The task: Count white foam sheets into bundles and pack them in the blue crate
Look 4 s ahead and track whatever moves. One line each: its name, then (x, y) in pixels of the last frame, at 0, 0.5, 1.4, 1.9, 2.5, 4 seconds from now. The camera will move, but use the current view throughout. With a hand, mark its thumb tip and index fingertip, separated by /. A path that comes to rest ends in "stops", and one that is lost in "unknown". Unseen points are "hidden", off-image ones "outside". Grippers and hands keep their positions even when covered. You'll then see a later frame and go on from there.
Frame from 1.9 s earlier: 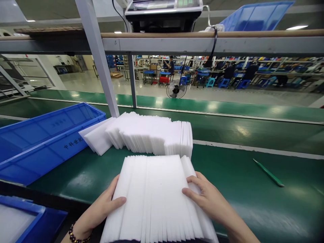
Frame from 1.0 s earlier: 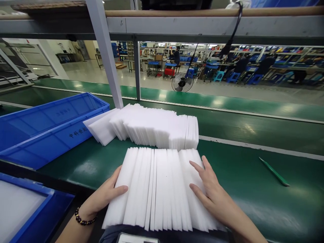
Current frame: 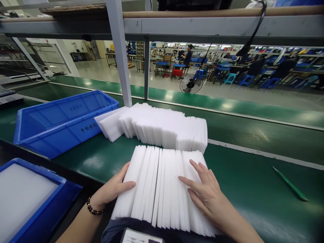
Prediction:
stack of white foam sheets: (165, 188) (164, 189) (163, 186) (162, 183) (164, 181) (158, 172)
right hand: (192, 189)/(180, 179) (174, 189)/(182, 178) (179, 189)/(171, 184) (176, 188)/(158, 178) (171, 190)/(152, 181) (151, 204)/(137, 179)

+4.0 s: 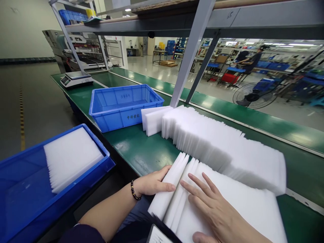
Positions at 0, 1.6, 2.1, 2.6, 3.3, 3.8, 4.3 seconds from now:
stack of white foam sheets: (215, 202) outside outside hidden outside outside outside
left hand: (177, 189)/(178, 167) (182, 204)/(187, 179) (150, 178)/(165, 173) unknown
right hand: (197, 234)/(184, 195) outside unknown

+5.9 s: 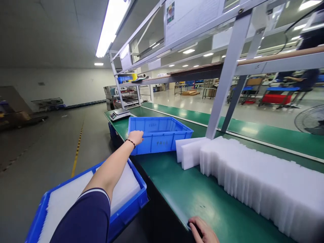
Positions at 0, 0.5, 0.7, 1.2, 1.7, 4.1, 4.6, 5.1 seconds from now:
blue plastic crate: (158, 135) (93, 176) (78, 203) (84, 199) (63, 215) stops
stack of white foam sheets: (278, 189) (278, 189) (278, 189) (278, 189) (278, 189) hidden outside hidden
single white foam sheet: (183, 148) (183, 148) (183, 148) (183, 148) (156, 162) hidden hidden hidden
left hand: (143, 139)/(141, 135) (43, 200)/(33, 201) outside outside (169, 188)/(162, 169) unknown

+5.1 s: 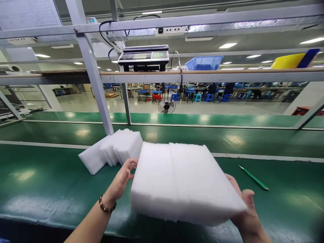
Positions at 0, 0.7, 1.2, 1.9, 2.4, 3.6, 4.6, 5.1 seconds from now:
stack of white foam sheets: (182, 184) (165, 197) (167, 198) (167, 199) (170, 199) (169, 196) stops
thin bundle of white foam sheets: (144, 177) (133, 194) (136, 195) (133, 194) stops
left hand: (129, 166)/(139, 163) (133, 191)/(129, 176) (136, 193)/(130, 180) (135, 202)/(125, 179) stops

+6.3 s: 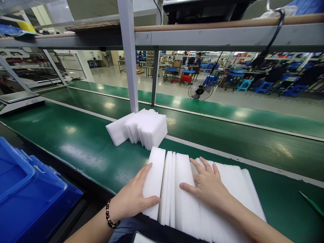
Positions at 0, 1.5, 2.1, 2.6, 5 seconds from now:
stack of white foam sheets: (200, 196) (199, 190) (202, 189) (200, 194) (225, 205)
thin bundle of white foam sheets: hidden (153, 178) (165, 135) (161, 141) (161, 141)
right hand: (181, 183)/(190, 184) (181, 183)/(161, 171) (183, 184)/(162, 172) (208, 168)/(198, 151) outside/(255, 220)

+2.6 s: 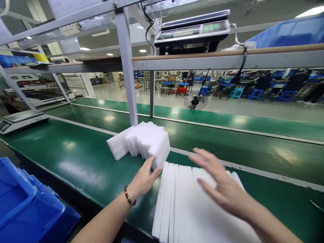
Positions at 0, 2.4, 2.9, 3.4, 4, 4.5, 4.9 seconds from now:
stack of white foam sheets: (200, 206) (228, 218) (224, 221) (221, 236) (226, 240) stops
right hand: (205, 178)/(194, 161) outside/(261, 234) outside outside outside/(262, 239) outside/(267, 218) outside

